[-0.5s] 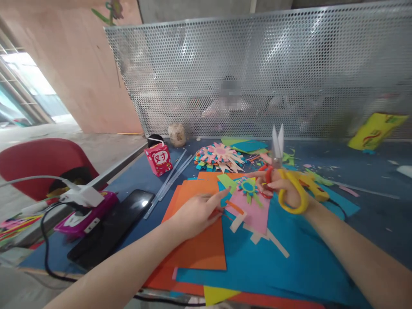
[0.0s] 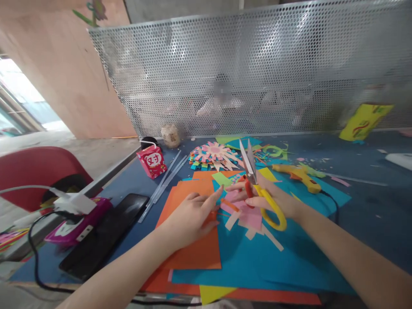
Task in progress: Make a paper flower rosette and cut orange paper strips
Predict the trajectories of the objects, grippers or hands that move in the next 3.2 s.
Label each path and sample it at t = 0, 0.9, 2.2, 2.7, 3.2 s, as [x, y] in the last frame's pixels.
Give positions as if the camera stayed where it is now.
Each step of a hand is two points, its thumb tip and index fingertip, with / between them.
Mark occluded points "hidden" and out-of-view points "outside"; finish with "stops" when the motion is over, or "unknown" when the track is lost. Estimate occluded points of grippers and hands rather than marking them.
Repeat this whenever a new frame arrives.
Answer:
scissors with yellow and red handles: [256, 188] [250, 186] [322, 146] [320, 145] [312, 146]
thin orange paper scraps: hidden [211, 217] [259, 159] [258, 153] [260, 153]
left hand: [217, 220]/[226, 187] [212, 213]/[216, 179] [262, 178]/[263, 162] [254, 168]/[261, 153] [257, 160]/[255, 149]
right hand: [245, 202]/[233, 166] [241, 197]/[238, 161] [299, 146]/[314, 137] [299, 145]/[312, 136] [291, 148]/[303, 139]

